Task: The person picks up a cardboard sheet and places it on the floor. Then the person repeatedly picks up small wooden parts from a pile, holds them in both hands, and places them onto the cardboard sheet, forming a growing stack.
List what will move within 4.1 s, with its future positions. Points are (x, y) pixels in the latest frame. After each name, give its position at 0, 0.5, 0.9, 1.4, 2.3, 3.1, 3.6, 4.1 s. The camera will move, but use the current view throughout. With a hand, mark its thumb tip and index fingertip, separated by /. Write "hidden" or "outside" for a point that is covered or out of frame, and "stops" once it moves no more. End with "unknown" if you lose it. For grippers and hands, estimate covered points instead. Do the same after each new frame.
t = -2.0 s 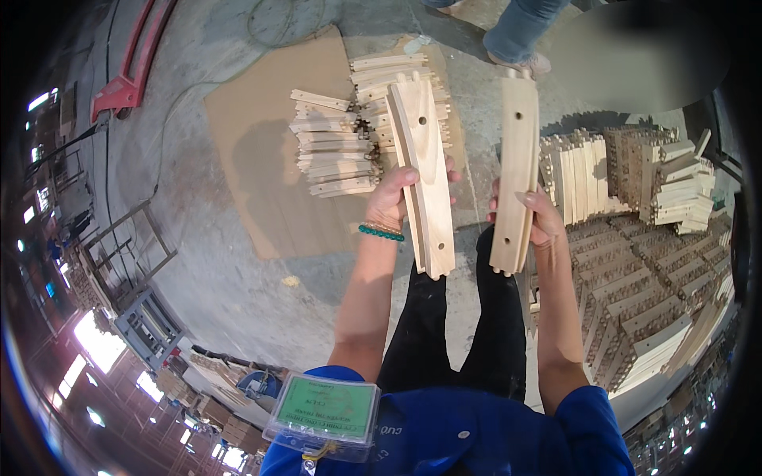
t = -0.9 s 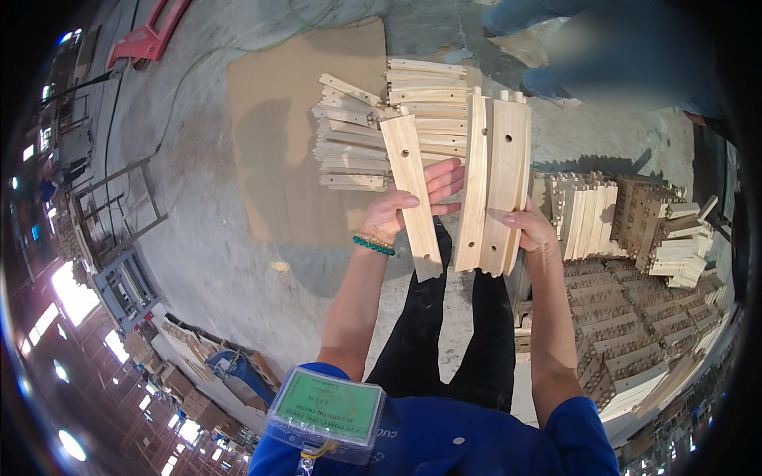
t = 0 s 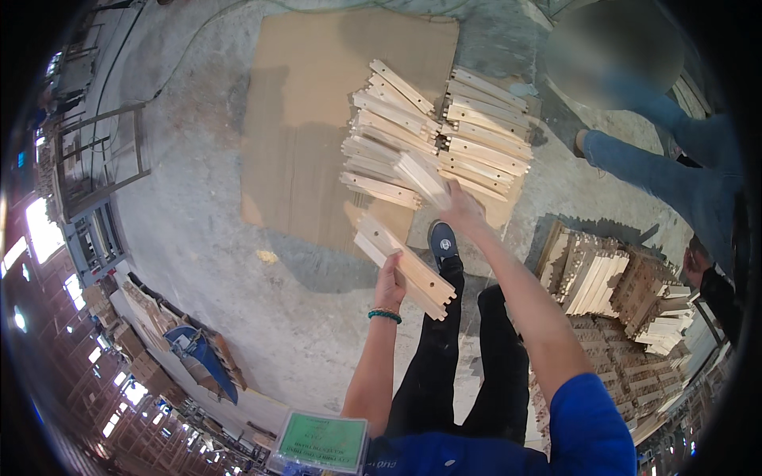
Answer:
bunch of curved wooden slats: (405, 265) (384, 233) (382, 185) (382, 185) hidden hidden hidden hidden
bunch of curved wooden slats: (426, 182) (401, 138) (401, 138) (401, 138) hidden hidden hidden hidden
left hand: (399, 252)/(403, 248) (376, 209)/(379, 212) (378, 179)/(375, 194) (451, 249)/(444, 241) unknown
right hand: (444, 213)/(450, 187) (452, 200)/(453, 182) (508, 268)/(514, 257) (524, 299)/(529, 290) (574, 343)/(573, 328) (559, 330)/(564, 295) (553, 341)/(560, 317) (542, 382)/(540, 377)

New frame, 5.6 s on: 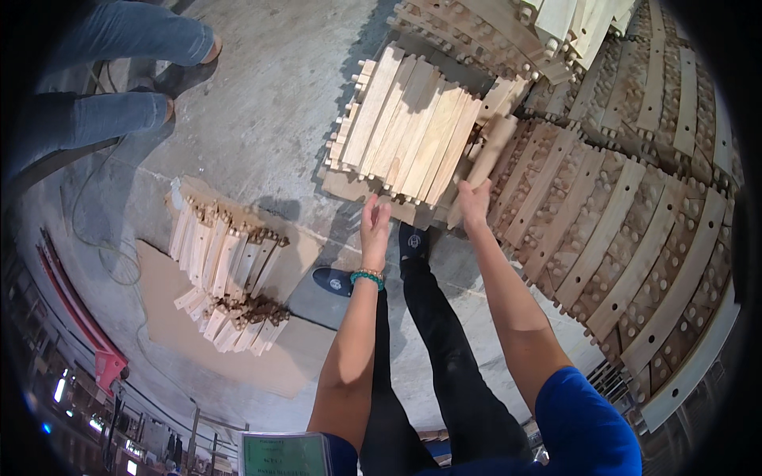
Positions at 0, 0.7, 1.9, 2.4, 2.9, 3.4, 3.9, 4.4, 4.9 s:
bunch of curved wooden slats: (443, 145) (448, 154) outside outside outside outside (228, 451) (227, 424) (225, 444)
few curved wooden slats: hidden hidden hidden hidden hidden hidden (203, 465) (209, 428) (202, 429)
left hand: (382, 205)/(374, 199) (416, 188)/(418, 186) outside outside outside outside/(236, 460) (236, 469)/(219, 440) (237, 460)/(226, 432) (223, 468)/(211, 433)
right hand: (452, 176)/(467, 170) (445, 179)/(448, 172) outside unknown

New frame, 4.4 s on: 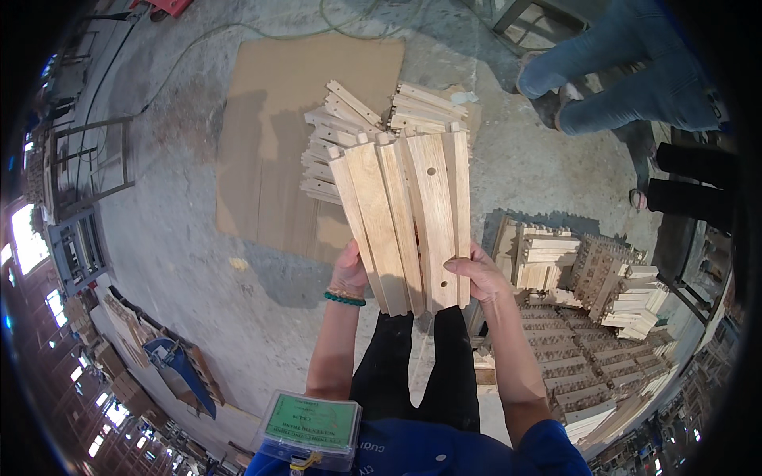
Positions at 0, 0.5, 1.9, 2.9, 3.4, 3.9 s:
bunch of curved wooden slats: (402, 220) (360, 219) (300, 206) (318, 207) (323, 202) (351, 195)
few curved wooden slats: (441, 217) (429, 204) hidden hidden hidden hidden
pair of curved wooden slats: hidden hidden hidden (375, 181) (362, 170) (378, 180)
left hand: (345, 239)/(377, 217) (331, 224)/(381, 201) (280, 217)/(310, 194) (312, 214)/(338, 196) (319, 216)/(333, 197) (337, 218)/(345, 202)
right hand: (447, 266)/(442, 231) (435, 245)/(425, 213) (337, 191)/(335, 172) (374, 210)/(374, 188) (359, 215)/(359, 180) (374, 217)/(379, 183)

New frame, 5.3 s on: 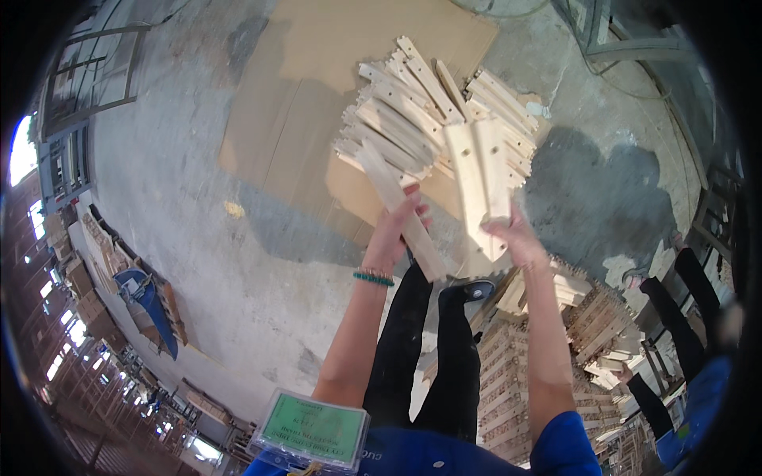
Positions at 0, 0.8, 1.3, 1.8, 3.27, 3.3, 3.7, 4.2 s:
bunch of curved wooden slats: (402, 211) (365, 163) (367, 157) (378, 144) stops
pair of curved wooden slats: (480, 184) (407, 114) (407, 114) hidden hidden hidden hidden hidden
curved wooden slat: (429, 81) (415, 77) (408, 88) (406, 108) hidden hidden hidden hidden
left hand: (423, 205)/(422, 197) (394, 152)/(363, 171) (381, 148)/(359, 168) (404, 140)/(363, 165) (394, 146)/(387, 167) (394, 147)/(389, 166) (389, 140)/(390, 155) (381, 136)/(380, 155)
right hand: (487, 234)/(498, 199) (444, 122)/(455, 91) (444, 144)/(451, 112) (410, 112)/(421, 95) (448, 88)/(460, 65) (447, 89)/(458, 66) (440, 89)/(447, 71) (457, 135)/(455, 130)

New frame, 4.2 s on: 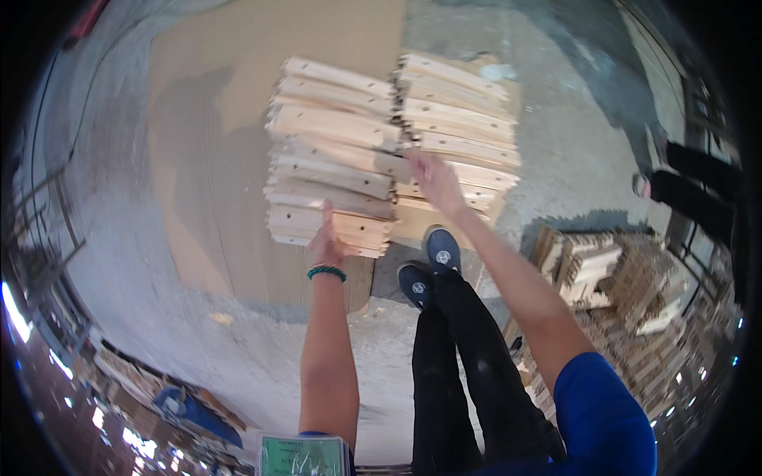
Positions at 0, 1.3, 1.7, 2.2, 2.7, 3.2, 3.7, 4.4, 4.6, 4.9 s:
bunch of curved wooden slats: hidden (591, 256) (567, 322) (601, 332) (608, 334) (624, 325) (610, 337) (597, 350) (600, 357) (601, 354)
bunch of curved wooden slats: hidden hidden hidden hidden (684, 398) (673, 376) (677, 389) (655, 373) (649, 369) (648, 367)
left hand: (331, 198)/(344, 211) (456, 380)/(448, 358) (596, 371)/(580, 345) (624, 361)/(623, 340) (650, 376)/(654, 354) (658, 365)/(657, 342) (660, 395)/(665, 356) (655, 409)/(669, 338) (657, 420)/(674, 341) (660, 420)/(675, 340)
right hand: (422, 162)/(416, 154) (602, 266)/(606, 288) (596, 381)/(585, 359) (641, 424)/(651, 386) (660, 418)/(665, 392) (649, 416)/(663, 381) (654, 409)/(650, 378) (634, 401)/(628, 361) (633, 396)/(623, 358) (634, 393)/(619, 358)

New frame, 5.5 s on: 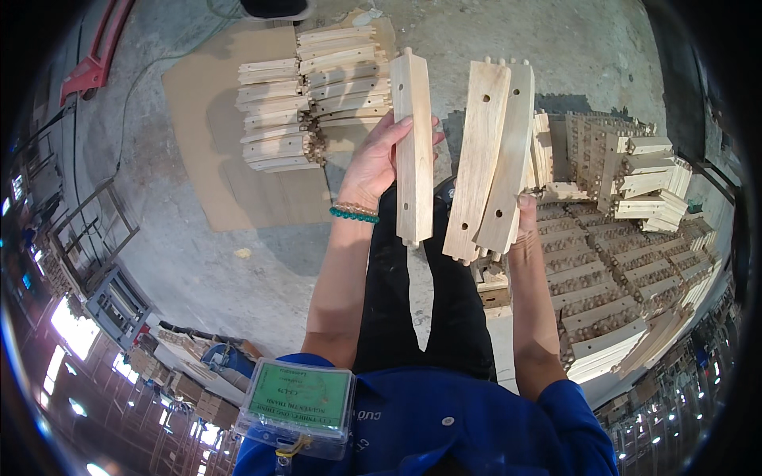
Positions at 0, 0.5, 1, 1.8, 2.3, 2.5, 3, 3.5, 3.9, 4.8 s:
bunch of curved wooden slats: (412, 148) (405, 148) (340, 179) (280, 136) (280, 136) (280, 136) hidden hidden hidden hidden
bunch of curved wooden slats: (491, 161) (468, 149) (355, 129) (267, 114) (275, 95) (275, 95) hidden hidden hidden hidden
pair of curved wooden slats: hidden hidden hidden hidden hidden hidden (491, 142) (477, 151) (459, 164) (446, 132)
left hand: (408, 117)/(419, 106) (407, 133)/(397, 106) (298, 163)/(317, 156) (248, 125)/(262, 129) (275, 114)/(274, 119) (282, 127)/(277, 130) (397, 175)/(396, 173) (418, 175)/(415, 173) (459, 161)/(459, 161) (450, 116)/(457, 119)
right hand: (515, 196)/(481, 176) (481, 199)/(466, 176) (373, 178)/(377, 150) (302, 122)/(297, 106) (389, 168)/(387, 162) (457, 179)/(472, 165) (488, 166)/(511, 153) (475, 172)/(492, 165) (456, 186)/(453, 173) (509, 173)/(480, 152)

